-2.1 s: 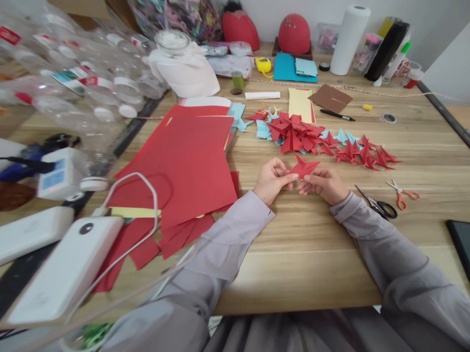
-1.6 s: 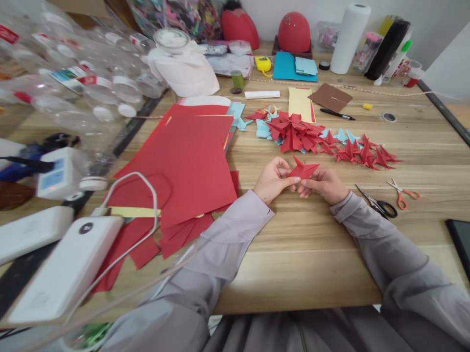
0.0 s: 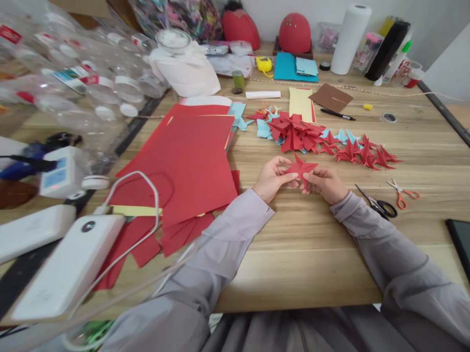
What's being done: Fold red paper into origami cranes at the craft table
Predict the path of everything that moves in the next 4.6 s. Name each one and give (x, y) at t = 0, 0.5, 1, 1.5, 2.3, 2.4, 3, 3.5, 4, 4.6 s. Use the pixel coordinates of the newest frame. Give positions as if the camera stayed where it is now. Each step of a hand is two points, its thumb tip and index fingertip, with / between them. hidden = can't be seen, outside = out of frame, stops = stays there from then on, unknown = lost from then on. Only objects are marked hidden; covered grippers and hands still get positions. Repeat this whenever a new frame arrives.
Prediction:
left hand: (302, 175)/(290, 164) (304, 177)/(292, 166) (300, 171)/(298, 164) (292, 160)/(298, 158) (302, 178)/(297, 157) (300, 175)/(295, 154) (304, 182)/(305, 176) (304, 176)/(302, 176) (303, 177)/(303, 168) (300, 172)/(298, 168)

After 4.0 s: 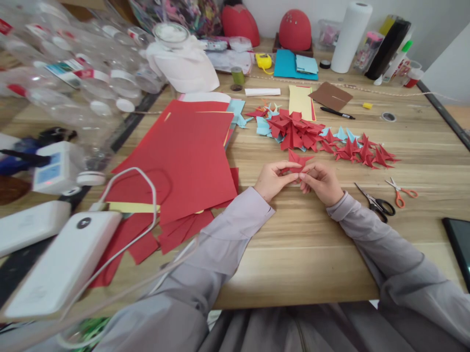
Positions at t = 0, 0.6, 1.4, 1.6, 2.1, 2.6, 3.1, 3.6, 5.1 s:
right hand: (300, 175)/(302, 173) (297, 178)/(299, 177) (301, 172)/(308, 175) (302, 172)/(309, 175) (302, 171)/(309, 174) (301, 172)/(310, 174) (301, 173)/(309, 172) (302, 172)/(310, 171) (302, 174)/(310, 163)

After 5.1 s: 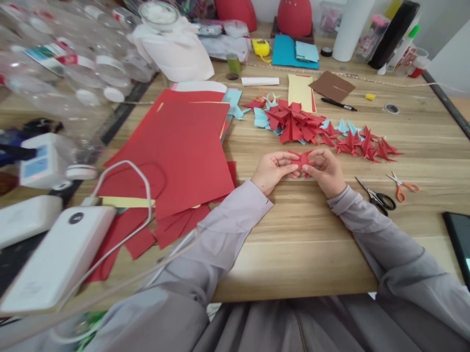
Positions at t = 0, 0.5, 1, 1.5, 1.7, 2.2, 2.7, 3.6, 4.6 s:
right hand: (302, 168)/(310, 157) (300, 171)/(306, 156) (305, 162)/(312, 154) (299, 167)/(302, 168) (300, 168)/(302, 170) (307, 160)/(305, 171) (301, 166)/(305, 171) (301, 169)/(306, 172) (304, 163)/(310, 158)

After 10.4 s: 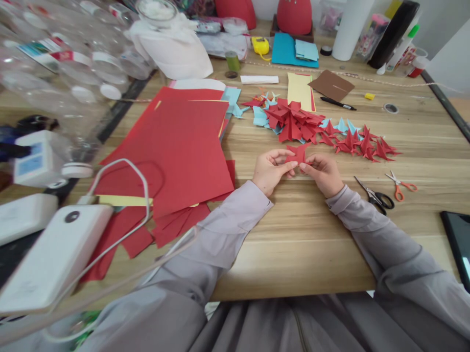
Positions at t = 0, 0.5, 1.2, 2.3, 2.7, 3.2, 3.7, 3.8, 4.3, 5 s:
folded red origami paper: (298, 154) (300, 156) (299, 158) (299, 155) (301, 157) (303, 160) (305, 164) (304, 162) (299, 162) (298, 175)
left hand: (302, 162)/(294, 155) (302, 163)/(297, 155) (303, 166)/(296, 158) (298, 158)/(295, 153) (302, 162)/(297, 157) (303, 167)/(299, 161) (304, 169)/(300, 165) (303, 166)/(298, 161) (285, 144)/(282, 149) (302, 165)/(296, 158)
right hand: (299, 165)/(304, 166) (300, 165)/(304, 168) (299, 167)/(304, 169) (305, 162)/(302, 165) (304, 161)/(305, 167) (303, 161)/(307, 168) (306, 156)/(312, 171) (313, 151)/(311, 169) (309, 162)/(313, 168) (302, 169)/(306, 171)

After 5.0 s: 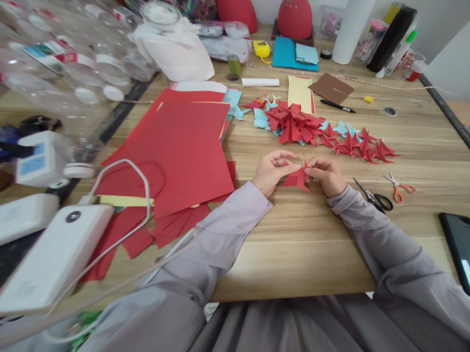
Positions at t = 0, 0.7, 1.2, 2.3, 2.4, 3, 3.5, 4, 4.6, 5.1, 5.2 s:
folded red origami paper: (298, 176) (297, 175) (298, 173) (301, 161) (300, 162) (299, 160) stops
right hand: (302, 170)/(306, 172) (301, 166)/(303, 172) (304, 163)/(307, 169) (309, 160)/(313, 150) (305, 165)/(308, 159) (300, 169)/(306, 160) (299, 166)/(305, 163) (299, 166)/(303, 166) (302, 164)/(304, 176) (299, 165)/(303, 168) (300, 164)/(303, 167)

